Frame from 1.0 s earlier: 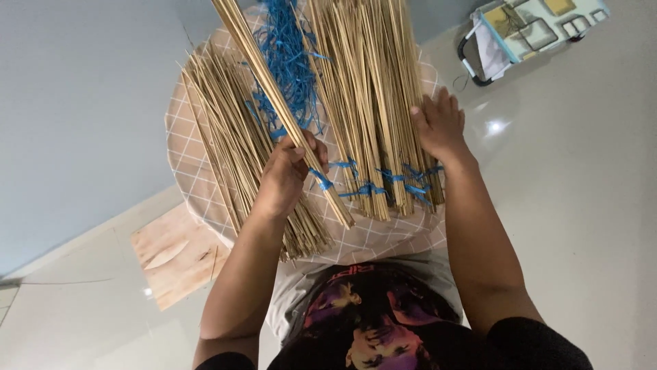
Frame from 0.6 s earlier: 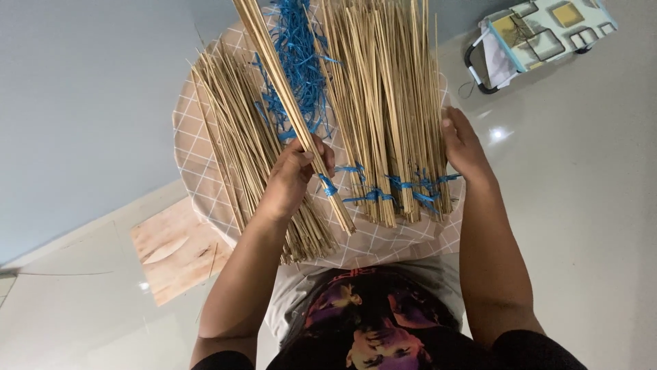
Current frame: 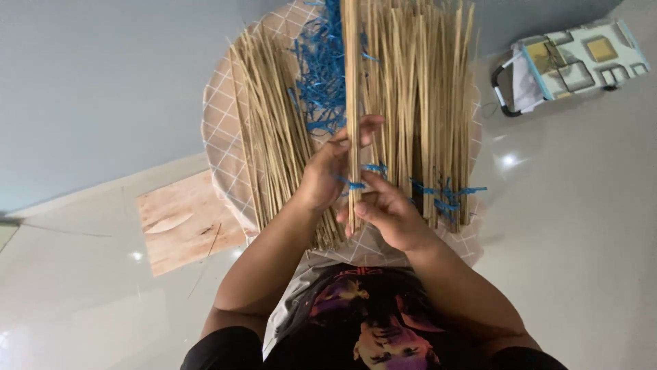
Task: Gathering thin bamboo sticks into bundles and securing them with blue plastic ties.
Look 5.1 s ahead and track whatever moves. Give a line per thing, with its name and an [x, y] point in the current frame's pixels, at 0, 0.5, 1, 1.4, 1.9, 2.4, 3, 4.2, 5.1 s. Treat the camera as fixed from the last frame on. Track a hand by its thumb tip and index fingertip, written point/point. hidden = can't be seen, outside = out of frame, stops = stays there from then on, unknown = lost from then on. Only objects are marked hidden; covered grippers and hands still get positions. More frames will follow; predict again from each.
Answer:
small bundle of bamboo sticks: [353, 105] [368, 99] [357, 102] [338, 117] [333, 127] [332, 120] [296, 141] hidden hidden
blue plastic tie: [355, 185] [346, 172] [354, 182] [342, 203] [294, 191] [94, 214] [246, 232] [243, 191] [243, 191]
left hand: [348, 147]/[375, 143] [353, 179]/[353, 173] [356, 178]/[351, 180] [347, 180]/[356, 176] [300, 179]/[299, 178] [134, 212]/[134, 207] [261, 218]/[261, 225] [278, 153]/[254, 145] [261, 152]/[256, 143]
right hand: [358, 209]/[351, 168] [358, 194]/[401, 139] [367, 200]/[398, 152] [361, 233]/[396, 164] [372, 241]/[356, 206] [370, 223]/[358, 188] [328, 222]/[322, 205] [303, 196]/[311, 159] [308, 184]/[318, 151]

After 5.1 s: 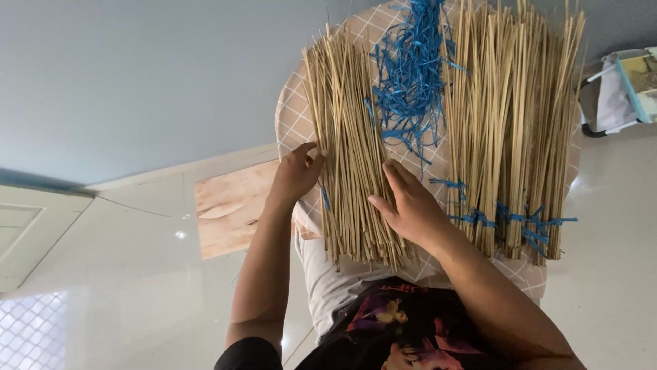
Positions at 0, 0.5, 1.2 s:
pile of loose bamboo sticks: [351, 149] [369, 161] [369, 161]
left hand: [323, 157]/[317, 147] [333, 142]/[328, 127] [383, 38]/[381, 27]
right hand: [372, 197]/[384, 163] [482, 251]/[491, 209] [554, 228]/[547, 227]

